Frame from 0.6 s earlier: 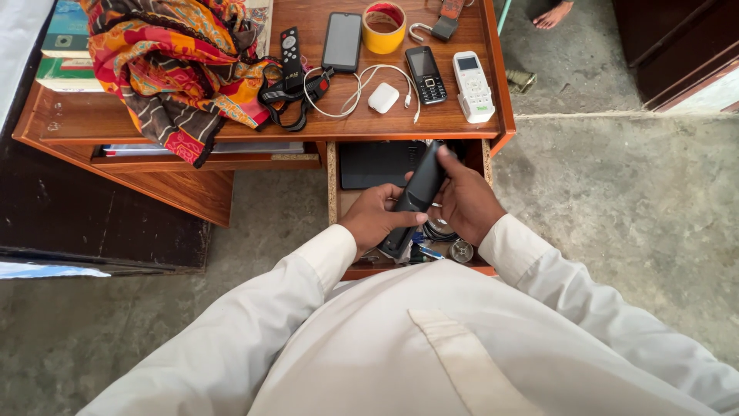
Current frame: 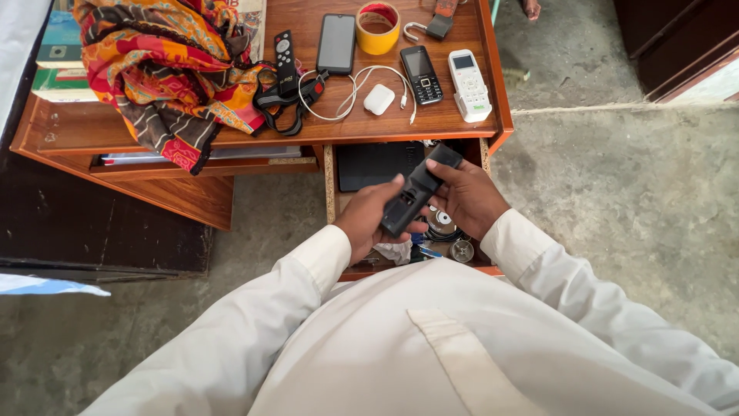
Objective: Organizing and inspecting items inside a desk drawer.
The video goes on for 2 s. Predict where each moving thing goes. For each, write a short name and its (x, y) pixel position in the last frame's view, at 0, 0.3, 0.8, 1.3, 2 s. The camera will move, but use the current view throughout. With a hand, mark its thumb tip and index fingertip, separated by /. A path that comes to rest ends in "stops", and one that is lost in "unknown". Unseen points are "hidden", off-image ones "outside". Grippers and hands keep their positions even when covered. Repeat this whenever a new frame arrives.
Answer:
black remote control with open battery compartment: (420, 190) (416, 184) (406, 172) (397, 170) (377, 161)
left hand: (400, 179)/(417, 197) (378, 178)/(416, 185) (353, 172)/(395, 181) (339, 166)/(369, 177) (310, 161)/(343, 163)
right hand: (434, 162)/(433, 162) (437, 160)/(436, 161) (437, 157)/(436, 156) (430, 162)/(429, 156) (427, 155)/(417, 153)

